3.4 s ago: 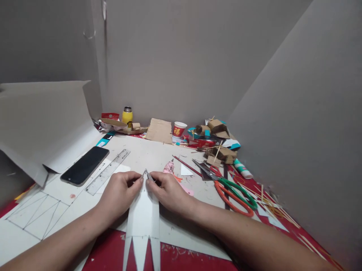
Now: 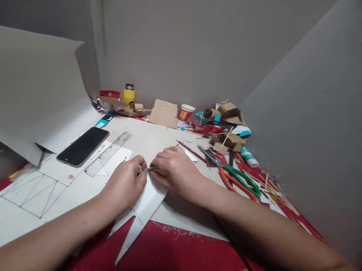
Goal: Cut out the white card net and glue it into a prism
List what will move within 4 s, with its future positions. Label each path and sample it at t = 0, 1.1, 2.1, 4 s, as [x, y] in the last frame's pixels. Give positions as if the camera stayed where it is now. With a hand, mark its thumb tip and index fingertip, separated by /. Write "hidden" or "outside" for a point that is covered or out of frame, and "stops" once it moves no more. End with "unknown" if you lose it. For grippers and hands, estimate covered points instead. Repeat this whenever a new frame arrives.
white card net with pointed flaps: [145, 202] [144, 196] [144, 203] [141, 140]
left hand: [144, 174]/[147, 174] [144, 173]/[154, 172] [150, 165]/[156, 173] [159, 170]/[163, 164]
right hand: [153, 171]/[154, 174] [164, 159]/[162, 158] [157, 165]/[166, 173] [165, 141]/[166, 142]

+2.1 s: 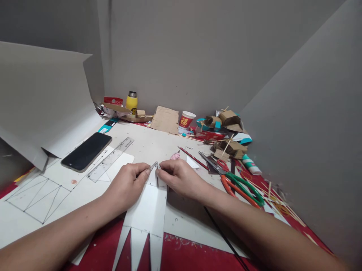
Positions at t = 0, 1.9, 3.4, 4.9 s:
white card net with pointed flaps: [147, 210] [145, 147] [145, 151] [150, 153]
left hand: [153, 171]/[159, 179] [163, 177]/[166, 171] [144, 167]/[150, 165] [149, 154]/[159, 166]
right hand: [160, 172]/[169, 180] [168, 148]/[169, 149] [155, 168]/[155, 175] [153, 181]/[153, 176]

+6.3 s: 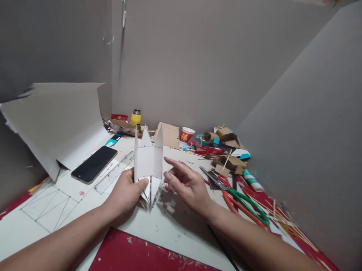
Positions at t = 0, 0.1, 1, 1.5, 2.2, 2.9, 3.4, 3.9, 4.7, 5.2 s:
white card net with pointed flaps: [149, 163] [152, 166] [155, 199] [152, 213] [163, 226] [158, 224] [157, 222] [153, 218] [151, 220] [149, 219]
left hand: [152, 180]/[156, 175] [155, 184]/[160, 178] [152, 177]/[158, 163] [156, 173]/[164, 165] [163, 182]/[169, 176] [162, 181]/[167, 173] [160, 180]/[164, 175] [160, 186]/[165, 179] [158, 184]/[157, 201] [156, 185]/[161, 198]
right hand: [166, 175]/[164, 160] [163, 174]/[160, 166] [163, 178]/[159, 186] [160, 180]/[163, 192] [160, 187]/[159, 199] [160, 186]/[165, 197] [160, 183]/[162, 193] [163, 181]/[162, 190] [160, 183]/[164, 194] [161, 185]/[159, 193]

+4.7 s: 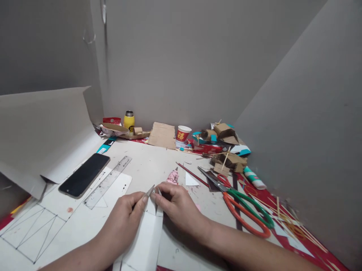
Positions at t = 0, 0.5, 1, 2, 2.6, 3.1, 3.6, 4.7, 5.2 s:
white card net with pointed flaps: [143, 241] [140, 240] [142, 238] [147, 245] [151, 231] [146, 233] [143, 239] [146, 244] [147, 255]
left hand: [150, 197]/[150, 216] [148, 198]/[154, 212] [149, 191]/[162, 204] [145, 196]/[148, 195] [156, 200]/[165, 197] [149, 209]/[157, 211] [147, 214]/[160, 200] [161, 211]/[165, 218] [152, 198]/[160, 204]
right hand: [153, 195]/[158, 207] [152, 199]/[151, 207] [152, 195]/[157, 212] [155, 196]/[148, 205] [160, 191]/[160, 195] [161, 193]/[161, 199] [159, 196]/[156, 200] [155, 202]/[158, 212] [157, 201]/[157, 209]

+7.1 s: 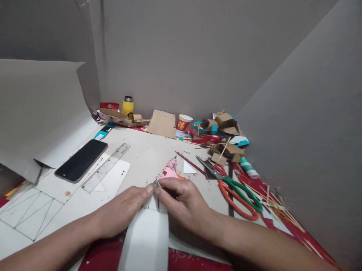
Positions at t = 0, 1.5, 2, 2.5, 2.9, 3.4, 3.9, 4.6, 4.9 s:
white card net with pointed flaps: [147, 239] [143, 229] [144, 228] [147, 231] [147, 231] [149, 232] [145, 231] [142, 220] [143, 220]
left hand: [153, 187]/[156, 210] [150, 185]/[151, 197] [152, 185]/[161, 189] [154, 187]/[165, 185] [153, 187]/[165, 187] [154, 188]/[162, 189] [154, 188]/[162, 192] [146, 181]/[155, 179] [147, 183]/[155, 179]
right hand: [156, 188]/[171, 205] [155, 182]/[165, 195] [153, 183]/[146, 191] [155, 182]/[145, 185] [155, 183]/[147, 187] [157, 182]/[150, 187] [154, 185]/[150, 186] [154, 192]/[148, 196] [152, 189]/[147, 196]

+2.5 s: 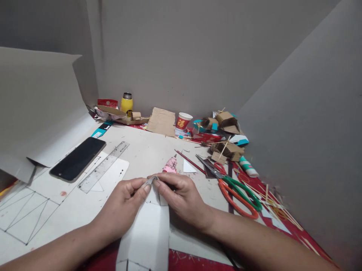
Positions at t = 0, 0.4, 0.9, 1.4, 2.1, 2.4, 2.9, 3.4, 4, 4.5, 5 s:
white card net with pointed flaps: [147, 233] [146, 233] [148, 235] [145, 233] [141, 221] [142, 222] [140, 221] [141, 222] [141, 225] [146, 235] [155, 230]
left hand: [154, 187]/[165, 185] [153, 187]/[165, 187] [153, 188]/[162, 189] [154, 188]/[162, 192] [146, 181]/[155, 178] [146, 182]/[155, 179] [145, 180]/[151, 177] [146, 179]/[153, 178] [143, 175]/[153, 176] [151, 176]/[161, 177] [159, 175]/[165, 173]
right hand: [155, 182]/[145, 186] [154, 182]/[147, 187] [157, 182]/[149, 187] [154, 185]/[149, 186] [154, 192]/[147, 196] [152, 189]/[147, 197] [150, 188]/[148, 200] [149, 187]/[143, 195] [148, 188]/[144, 195] [152, 182]/[147, 192] [161, 177]/[161, 183]

